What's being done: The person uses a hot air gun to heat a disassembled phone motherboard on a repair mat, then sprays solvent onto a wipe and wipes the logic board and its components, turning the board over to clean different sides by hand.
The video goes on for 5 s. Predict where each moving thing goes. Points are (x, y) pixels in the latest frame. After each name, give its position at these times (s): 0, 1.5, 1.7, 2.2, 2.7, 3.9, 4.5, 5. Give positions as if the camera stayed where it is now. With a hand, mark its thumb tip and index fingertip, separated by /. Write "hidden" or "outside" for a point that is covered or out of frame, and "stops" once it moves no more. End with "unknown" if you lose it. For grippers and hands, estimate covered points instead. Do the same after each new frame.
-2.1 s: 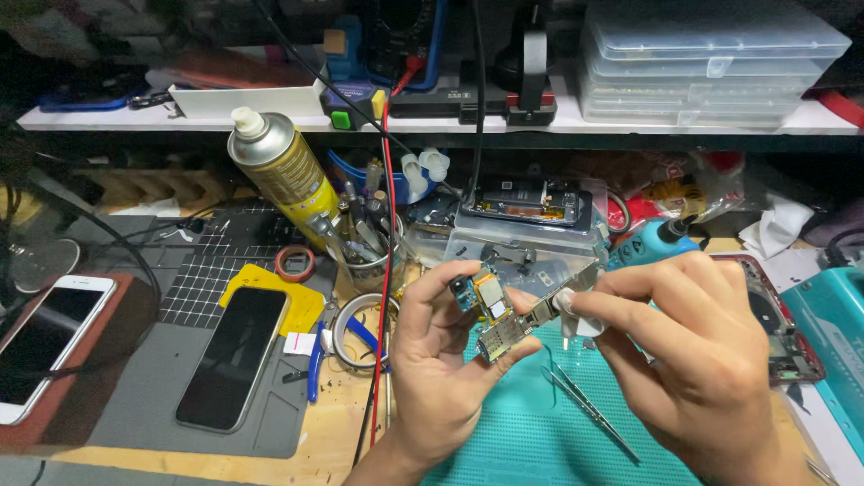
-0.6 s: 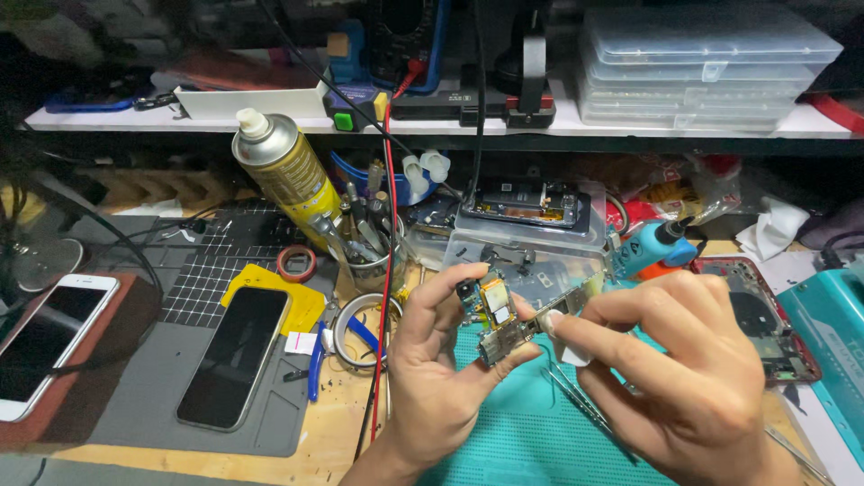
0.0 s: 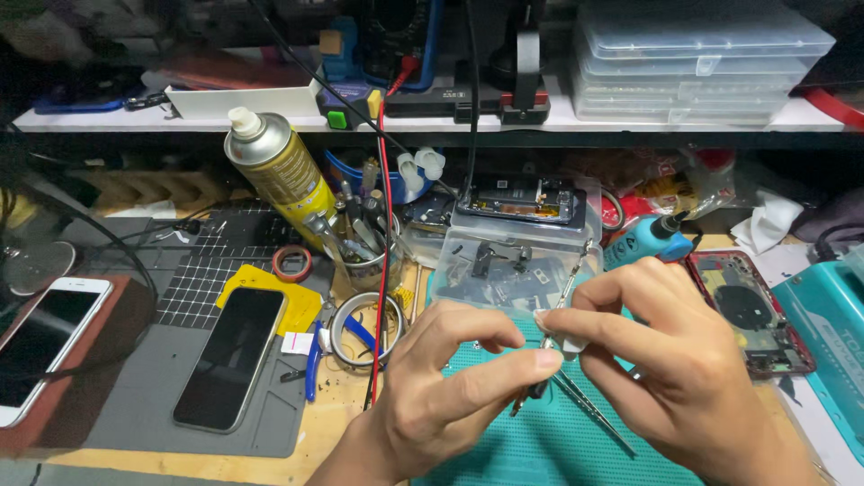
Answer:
phone logic board: (556, 324) (502, 311) (504, 311) (502, 315) (501, 314) (528, 280) (516, 323) (520, 324)
crumpled white wipe: (567, 340) (547, 321) (551, 321) (542, 327) (567, 323) (582, 317) (555, 331) (561, 336)
left hand: (533, 378)/(549, 355) (516, 338)/(478, 242) (515, 337)/(477, 243) (520, 346)/(482, 248) (514, 344)/(472, 245) (509, 350)/(483, 234) (520, 341)/(517, 281) (466, 390)/(501, 274)
right hand: (585, 356)/(556, 315) (570, 343)/(545, 299) (570, 346)/(542, 301) (563, 355)/(534, 307) (589, 340)/(563, 301) (573, 321)/(572, 315) (554, 337)/(554, 356) (556, 334)/(542, 351)

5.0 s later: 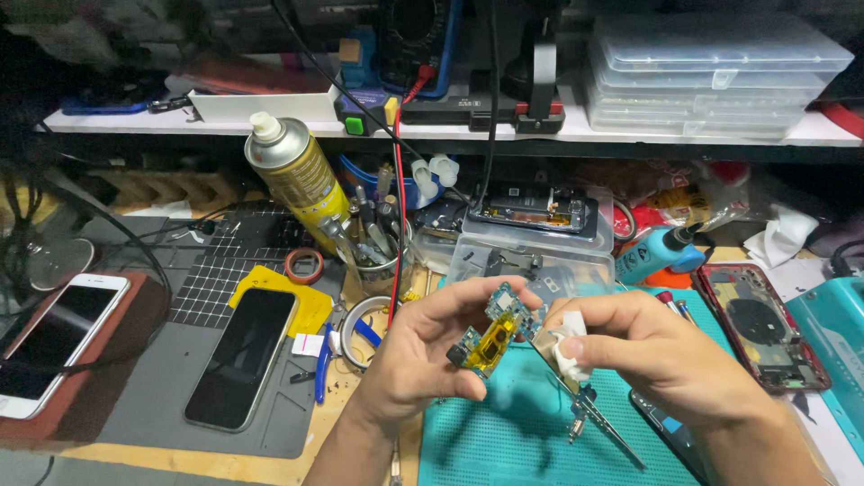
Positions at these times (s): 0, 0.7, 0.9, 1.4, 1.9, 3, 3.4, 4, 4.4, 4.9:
phone logic board: (529, 332) (512, 305) (507, 301) (522, 324) (529, 316) (548, 297) (546, 305) (547, 297) (545, 299) (551, 321)
crumpled white wipe: (570, 346) (541, 321) (545, 325) (554, 327) (558, 314) (581, 326) (572, 348) (576, 358) (578, 346) (583, 330)
left hand: (475, 397)/(511, 281) (509, 359)/(511, 264) (506, 355)/(508, 260) (523, 393)/(517, 284) (537, 377)/(522, 276) (490, 281)/(540, 255) (484, 289)/(542, 261) (493, 303)/(538, 252) (492, 309)/(536, 255) (502, 368)/(534, 273)
right hand: (565, 343)/(550, 360) (563, 332)/(541, 292) (567, 335)/(542, 293) (579, 335)/(556, 304) (570, 329)/(554, 292) (598, 332)/(588, 298) (591, 361)/(568, 317) (589, 364)/(569, 324) (585, 353)/(568, 313) (594, 334)/(570, 307)

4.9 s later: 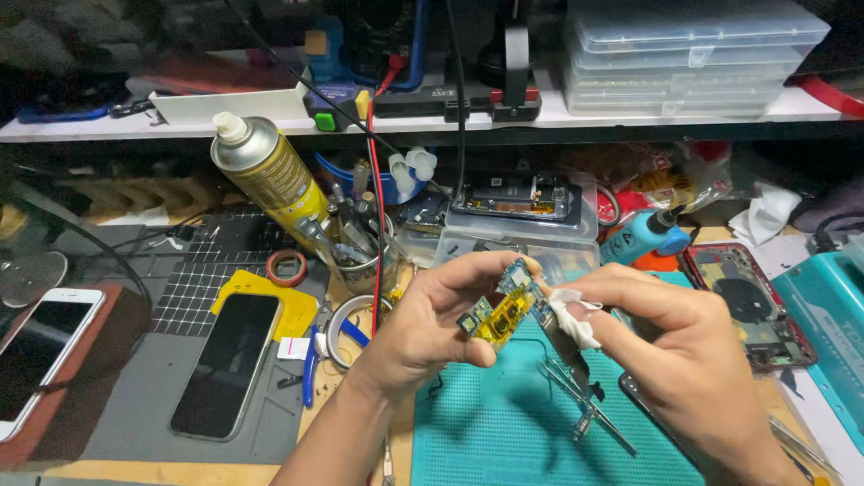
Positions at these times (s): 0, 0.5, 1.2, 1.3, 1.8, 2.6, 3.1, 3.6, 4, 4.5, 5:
phone logic board: (540, 311) (543, 323) (537, 331) (536, 330) (528, 319) (532, 281) (548, 323) (541, 354) (517, 345) (480, 318) (485, 312)
crumpled white wipe: (572, 317) (565, 342) (564, 348) (563, 348) (561, 344) (558, 298) (567, 345) (565, 383) (553, 369) (521, 319) (530, 310)
left hand: (491, 362)/(521, 263) (486, 371)/(528, 271) (472, 379)/(534, 296) (468, 375)/(531, 294) (454, 352)/(507, 268) (534, 309)/(507, 245) (529, 350)/(552, 305) (510, 365)/(544, 277) (500, 376)/(538, 279) (479, 350)/(470, 245) (489, 344)/(460, 240)
right hand: (583, 321)/(559, 295) (570, 339)/(557, 334) (565, 330)/(557, 344) (559, 332)/(558, 353) (562, 334)/(555, 349) (539, 299)/(556, 279) (565, 335)/(562, 355) (561, 378)/(555, 389) (552, 360)/(548, 372) (532, 347)/(527, 305) (550, 343)/(527, 299)

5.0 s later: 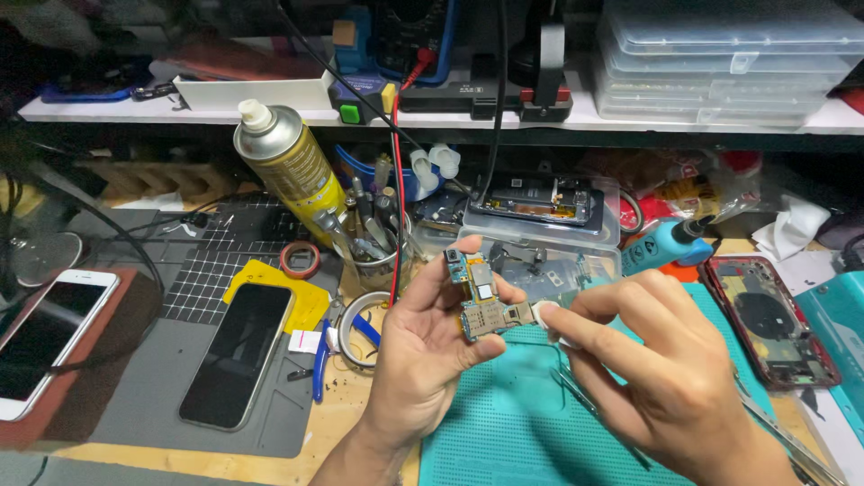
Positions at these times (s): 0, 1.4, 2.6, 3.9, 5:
phone logic board: (499, 316) (505, 298) (515, 273) (522, 273) (482, 270)
crumpled white wipe: (545, 316) (574, 333) (533, 316) (548, 308) (543, 318)
left hand: (503, 348)/(475, 241) (473, 280)/(492, 234) (501, 303)/(522, 296) (512, 308)/(527, 291) (504, 307)/(510, 282)
right hand: (564, 351)/(544, 305) (585, 334)/(564, 317) (558, 356)/(545, 309) (564, 343)/(557, 305) (563, 345)/(549, 305)

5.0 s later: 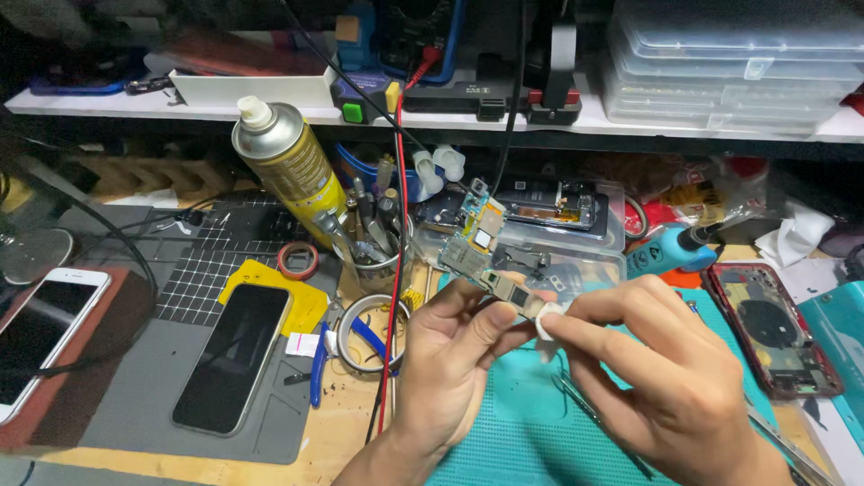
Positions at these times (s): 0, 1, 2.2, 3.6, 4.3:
phone logic board: (486, 274) (508, 277) (588, 339) (566, 347) (583, 374)
crumpled white wipe: (548, 324) (615, 305) (614, 370) (561, 379) (654, 377)
left hand: (508, 312)/(514, 287) (504, 301)/(519, 285) (562, 376)/(573, 344) (549, 393)/(532, 326) (566, 406)/(537, 336)
right hand: (568, 352)/(555, 312) (630, 315)/(625, 289) (609, 359)/(603, 355) (590, 402)/(568, 350) (650, 385)/(658, 362)

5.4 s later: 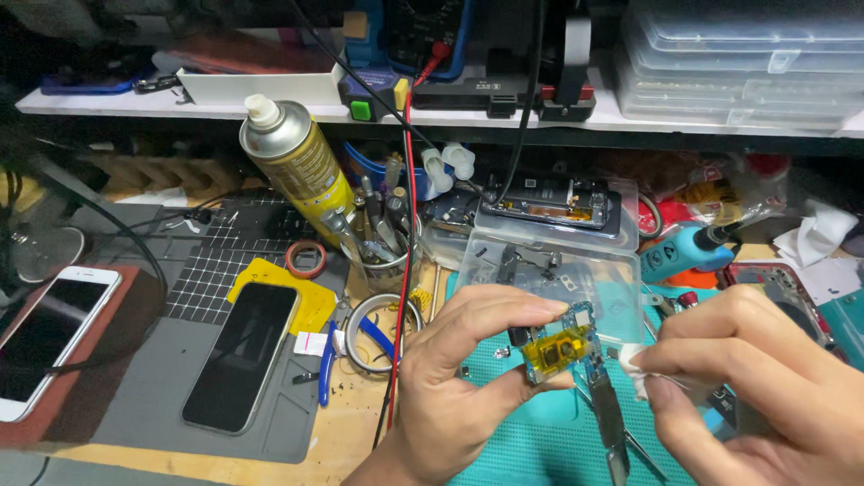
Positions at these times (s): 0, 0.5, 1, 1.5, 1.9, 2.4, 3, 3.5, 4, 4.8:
phone logic board: (589, 362) (579, 352) (563, 334) (581, 337) (567, 347) (502, 324) (510, 294) (544, 310) (573, 325) (577, 332)
crumpled white wipe: (640, 367) (601, 357) (617, 346) (636, 352) (623, 355) (638, 341) (626, 340) (593, 346) (602, 356) (599, 361)
left hand: (566, 380)/(548, 313) (559, 382)/(542, 317) (531, 357)/(506, 286) (580, 395)/(562, 291) (582, 396)/(586, 345) (515, 348)/(511, 309) (521, 320)/(532, 302) (547, 353)/(547, 324) (565, 357)/(568, 335) (571, 353)/(571, 339)
right hand: (655, 373)/(649, 354) (612, 374)/(613, 343) (639, 358)/(620, 339) (619, 375)/(617, 341) (607, 371)/(606, 350) (625, 356)/(613, 336) (617, 357)/(614, 331) (602, 357)/(600, 328) (599, 358)/(592, 351) (599, 357)/(591, 353)

